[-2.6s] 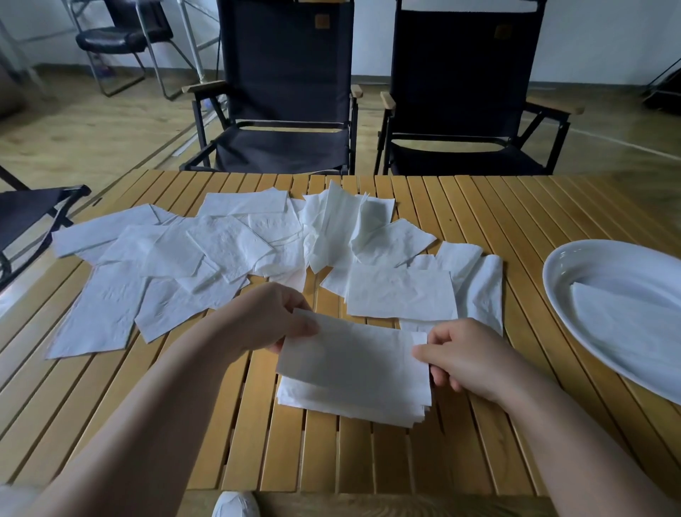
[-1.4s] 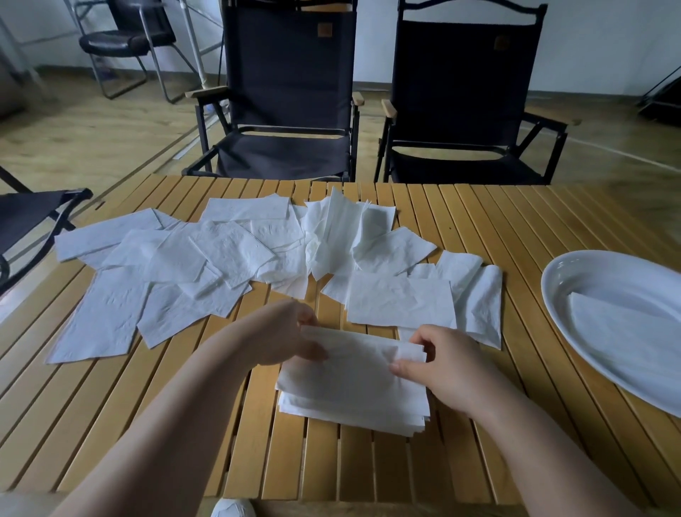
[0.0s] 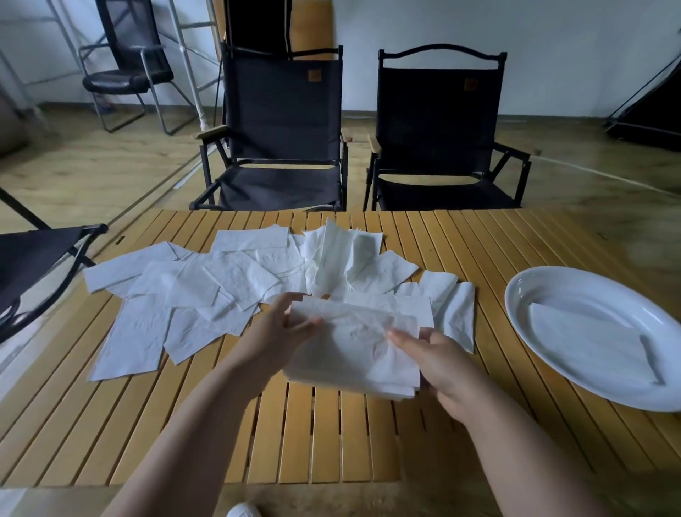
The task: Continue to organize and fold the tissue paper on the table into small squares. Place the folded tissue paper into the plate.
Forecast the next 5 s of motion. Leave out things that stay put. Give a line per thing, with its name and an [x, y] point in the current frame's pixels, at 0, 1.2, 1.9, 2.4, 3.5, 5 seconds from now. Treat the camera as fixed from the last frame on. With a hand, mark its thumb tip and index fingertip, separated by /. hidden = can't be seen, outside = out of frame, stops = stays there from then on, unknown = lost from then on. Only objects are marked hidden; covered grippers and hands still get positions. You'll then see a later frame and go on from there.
stack of white tissues: [353, 349] [584, 328] [577, 339] [595, 333] stops
white tissue: [399, 306] [399, 306] [399, 306] [399, 306] [387, 318] [359, 401]
left hand: [323, 315]/[316, 297] [567, 307]/[539, 274] [596, 336]/[582, 303] [448, 300]/[439, 265] [351, 318]/[349, 310] [331, 353]/[316, 348]
right hand: [385, 326]/[398, 332] [641, 317]/[662, 306] [604, 335]/[605, 305] [487, 303]/[497, 264] [421, 316]/[416, 312] [407, 349]/[414, 335]

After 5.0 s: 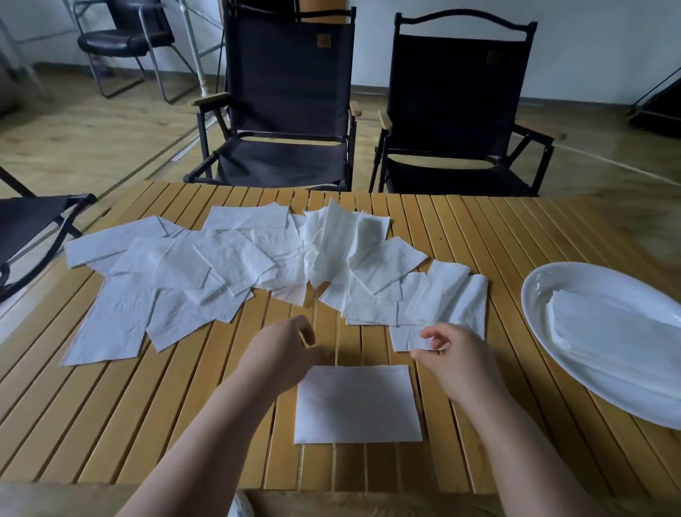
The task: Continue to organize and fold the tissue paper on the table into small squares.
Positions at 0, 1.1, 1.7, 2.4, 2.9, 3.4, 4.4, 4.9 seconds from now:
white tissue: [413, 314] [397, 324] [384, 310] [370, 342] [360, 402] [357, 409] stops
white tissue: [371, 303] [352, 330] [329, 319] [249, 287] [224, 310] stops
left hand: [328, 347]/[312, 341] [372, 361]/[352, 283] [312, 301]/[309, 292] [336, 323]/[340, 330] [321, 394]/[309, 399] [338, 328]/[321, 327] [354, 324]/[359, 302] [344, 303]/[345, 312]
right hand: [412, 347]/[421, 331] [414, 307]/[410, 301] [433, 293]/[432, 287] [411, 315]/[408, 319] [388, 371]/[400, 375] [390, 333]/[395, 299] [392, 313]/[385, 312] [417, 311]/[411, 304]

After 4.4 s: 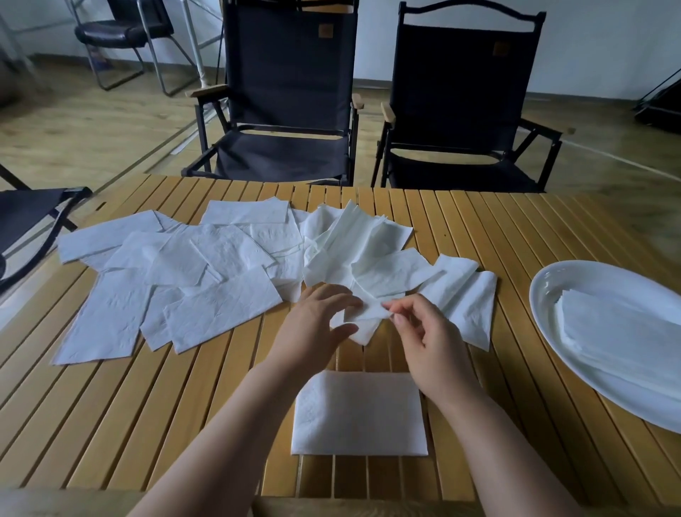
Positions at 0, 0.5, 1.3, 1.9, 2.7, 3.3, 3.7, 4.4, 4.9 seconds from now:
white tissue: [367, 311] [373, 312] [359, 410] [356, 413] [356, 413] [356, 413] [356, 413] hidden hidden
white tissue: hidden hidden [350, 314] [350, 314] [360, 320] [359, 324] [364, 323] [358, 406] [359, 413]
left hand: [356, 323]/[361, 301] [346, 302]/[346, 311] [328, 380]/[317, 388] [329, 338]/[322, 322] [352, 334]/[353, 334] [329, 320]/[330, 322] [324, 318]/[319, 338] [322, 397]/[302, 408] [319, 397]/[284, 414]
right hand: [396, 313]/[388, 311] [422, 311]/[415, 303] [399, 376]/[414, 385] [383, 354]/[400, 345] [353, 348]/[363, 325] [398, 309]/[391, 323] [403, 306]/[417, 336] [396, 391]/[429, 411] [396, 399]/[426, 406]

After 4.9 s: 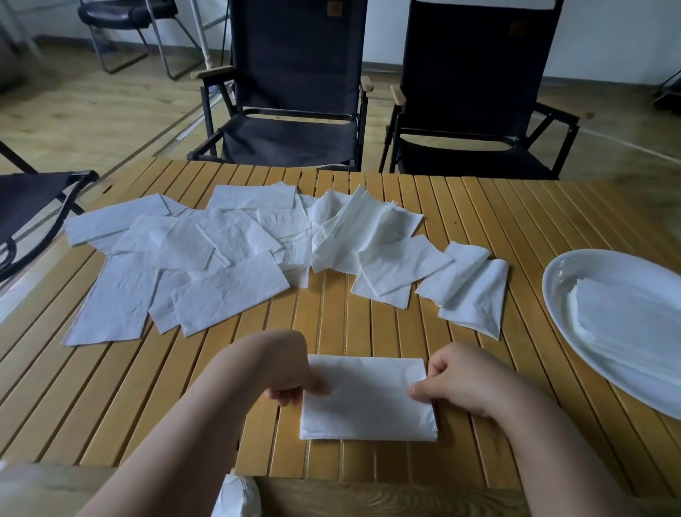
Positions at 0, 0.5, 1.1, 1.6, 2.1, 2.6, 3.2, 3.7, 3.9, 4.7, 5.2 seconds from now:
white tissue: [383, 292] [383, 292] [378, 316] [374, 299] [374, 294] [373, 346] [369, 393] stops
white tissue: [402, 263] [402, 263] [402, 263] [402, 263] [402, 263] [402, 263] [402, 263] [402, 263] [402, 263] [376, 300] [381, 303]
left hand: [327, 382]/[292, 398] [354, 316]/[367, 286] [356, 328]/[355, 328] [344, 308]/[349, 290] [334, 288]/[336, 293] [333, 319]/[321, 335] [333, 369]/[307, 369] [351, 340]/[331, 334] [368, 333]/[370, 303] [335, 308]/[341, 307] [340, 299]/[331, 318]
right hand: [404, 386]/[435, 392] [398, 322]/[392, 290] [385, 324]/[382, 322] [394, 303]/[391, 310] [424, 287]/[419, 285] [411, 330]/[422, 346] [407, 379]/[429, 386] [424, 314]/[432, 313] [413, 321]/[398, 289] [409, 318]/[408, 303] [418, 294]/[423, 305]

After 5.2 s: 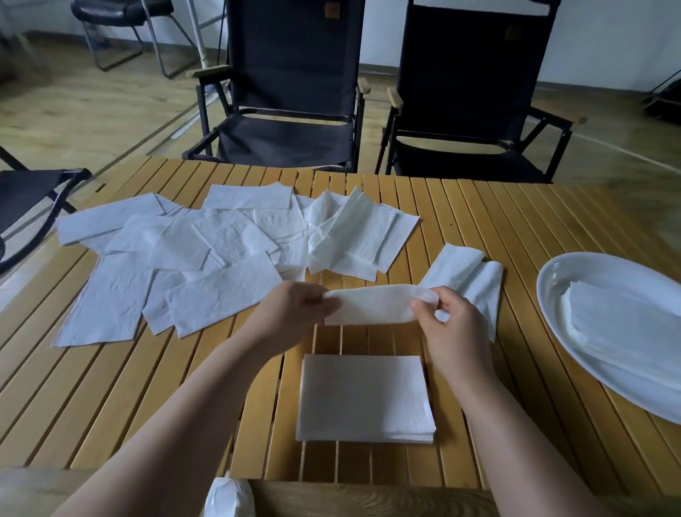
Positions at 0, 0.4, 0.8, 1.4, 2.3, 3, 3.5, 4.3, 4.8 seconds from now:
white tissue: [379, 305] [372, 314] [368, 381] [365, 395] stops
white tissue: [452, 268] [452, 268] [452, 268] [452, 268] [437, 272] [396, 279] [391, 270] [387, 290] [394, 291]
white tissue: [483, 292] [483, 292] [483, 292] [483, 292] [479, 281] [429, 284] [410, 306] stops
left hand: [337, 301]/[327, 320] [322, 295]/[312, 319] [322, 357]/[314, 369] [318, 371]/[299, 384] [348, 313]/[350, 293] [348, 325]/[367, 305] [343, 308]/[351, 293] [354, 312]/[352, 296] [356, 314]/[353, 311]
right hand: [415, 296]/[419, 306] [414, 293]/[421, 299] [404, 366]/[430, 378] [400, 377]/[420, 382] [423, 310]/[426, 290] [385, 321]/[387, 316] [398, 297]/[398, 295] [412, 292]/[406, 278] [424, 289]/[413, 275]

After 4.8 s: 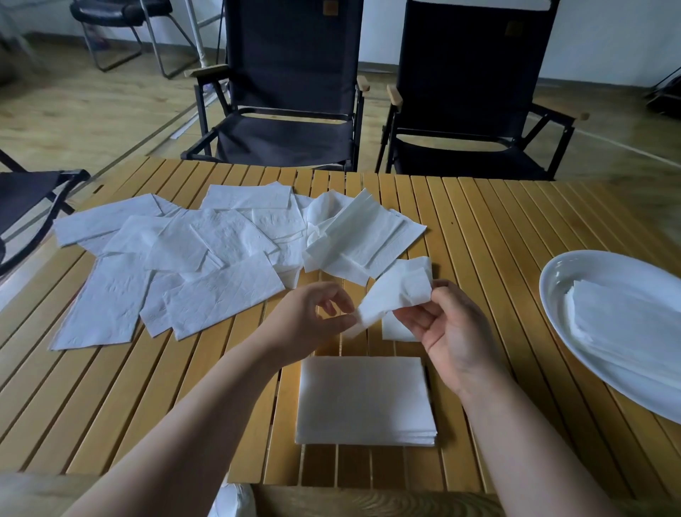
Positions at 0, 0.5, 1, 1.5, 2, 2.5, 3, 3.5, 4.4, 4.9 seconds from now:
white tissue: [394, 292] [392, 294] [389, 292] [377, 306] [371, 384] [366, 395] [364, 397] [364, 397] [364, 397] hidden
white tissue: [404, 318] [404, 318] [404, 318] [404, 318] [404, 318] [404, 318] [409, 300] [392, 299] [374, 326] [361, 396]
left hand: [355, 315]/[352, 312] [342, 302]/[342, 303] [345, 303]/[344, 301] [324, 282]/[325, 289] [320, 356]/[318, 358] [316, 367]/[301, 368] [333, 308]/[318, 318] [348, 332]/[351, 272] [340, 325]/[348, 304] [327, 362]/[329, 363]
right hand: [425, 289]/[413, 275] [444, 276]/[432, 257] [415, 287]/[417, 289] [421, 286]/[426, 312] [403, 365]/[413, 376] [394, 376]/[424, 383] [409, 337]/[416, 316] [393, 316]/[402, 324] [414, 296]/[409, 301] [400, 358]/[409, 366]

